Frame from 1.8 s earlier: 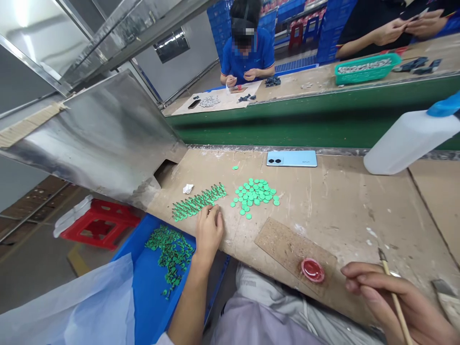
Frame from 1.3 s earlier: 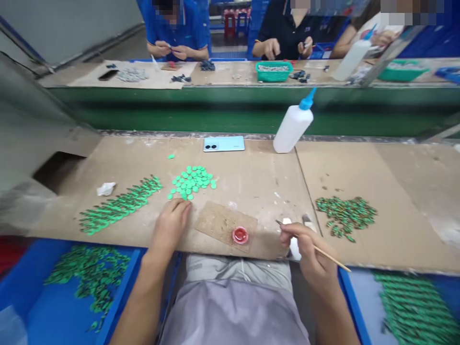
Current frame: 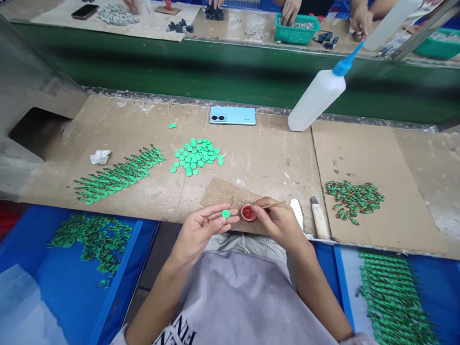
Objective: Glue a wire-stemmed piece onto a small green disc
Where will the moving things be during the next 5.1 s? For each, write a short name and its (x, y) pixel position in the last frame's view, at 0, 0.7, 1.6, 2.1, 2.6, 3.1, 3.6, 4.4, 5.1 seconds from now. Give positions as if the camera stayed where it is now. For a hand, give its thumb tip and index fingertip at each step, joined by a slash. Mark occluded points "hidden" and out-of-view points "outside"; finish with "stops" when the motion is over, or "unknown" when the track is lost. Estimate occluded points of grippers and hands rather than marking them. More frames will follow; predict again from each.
thin wooden glue brush: (267, 206) (271, 209) (277, 207) (297, 240) (290, 241) (285, 248) (275, 210) (263, 205) (288, 219)
small green disc: (226, 214) (227, 218) (234, 219) (241, 230) (242, 232) (243, 236) (236, 231) stops
left hand: (232, 219)/(231, 206) (234, 221)/(230, 215) (241, 224)/(237, 216) (250, 238)/(244, 228) (250, 239)/(246, 230) (247, 236)/(248, 234) (241, 236)/(238, 229) stops
right hand: (253, 206)/(250, 216) (253, 209)/(248, 212) (259, 206)/(255, 210) (270, 239)/(260, 240) (262, 238)/(254, 242) (256, 246)/(251, 249) (255, 207)/(250, 216) (250, 203)/(246, 216) (264, 218)/(257, 223)

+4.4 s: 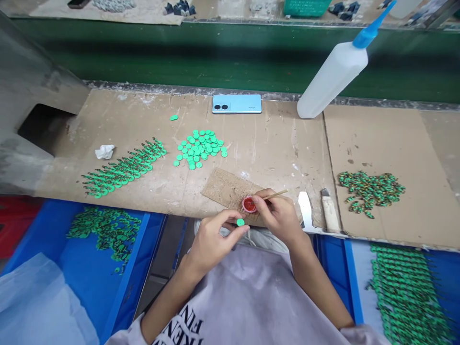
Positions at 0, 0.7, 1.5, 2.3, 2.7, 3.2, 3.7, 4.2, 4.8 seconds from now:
thin wooden glue brush: (269, 197) (297, 212) (292, 236) (372, 251) (417, 211) (372, 208) (365, 210) (302, 237) (295, 237)
small green disc: (240, 222) (239, 222) (242, 226) (251, 232) (252, 227) (257, 229) (254, 226) (258, 234) (258, 248)
green and brown wire-stemmed piece: hidden hidden hidden hidden hidden hidden (341, 196) (268, 235) (266, 243)
left hand: (245, 227)/(244, 221) (248, 228)/(241, 221) (251, 229)/(244, 225) (268, 240)/(251, 229) (253, 222)/(250, 222) (269, 231)/(260, 222) (261, 228)/(261, 220) (258, 239)/(263, 227) (265, 252)/(264, 247)
right hand: (255, 196)/(251, 209) (270, 212)/(262, 217) (262, 236)/(252, 240) (335, 238)/(312, 227) (402, 191)/(382, 191) (352, 199)/(351, 192) (344, 193)/(347, 196) (271, 243)/(271, 243) (274, 243)/(269, 244)

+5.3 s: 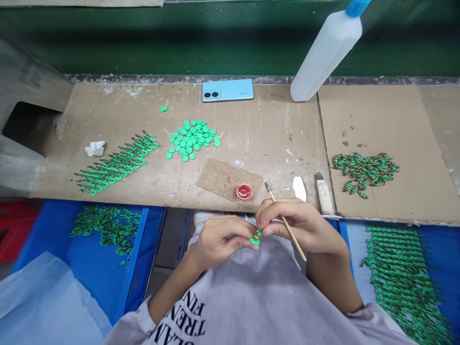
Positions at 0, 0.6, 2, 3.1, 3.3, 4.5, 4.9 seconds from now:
small green disc: (254, 241) (254, 245) (255, 252) (255, 252) (255, 250) (256, 249) (260, 249)
left hand: (258, 248)/(257, 246) (258, 250)/(252, 249) (256, 247)/(236, 260) (256, 250)/(243, 256) (254, 247)/(244, 259) (257, 245)/(244, 256) (259, 249)/(252, 258)
right hand: (264, 233)/(261, 236) (264, 237)/(260, 238) (260, 243)/(262, 234) (262, 243)/(262, 238) (262, 242)/(263, 235) stops

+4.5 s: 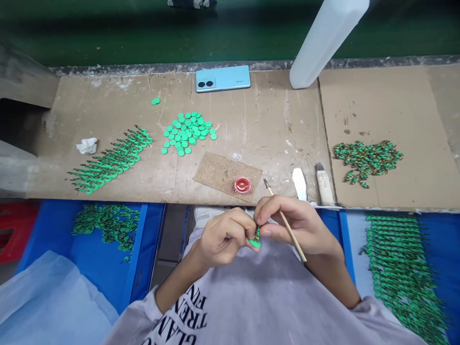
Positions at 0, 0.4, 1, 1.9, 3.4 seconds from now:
left hand: (255, 239)/(242, 251) (258, 243)/(250, 252) (255, 240)/(238, 250) (249, 234)/(237, 249) (257, 239)/(235, 243)

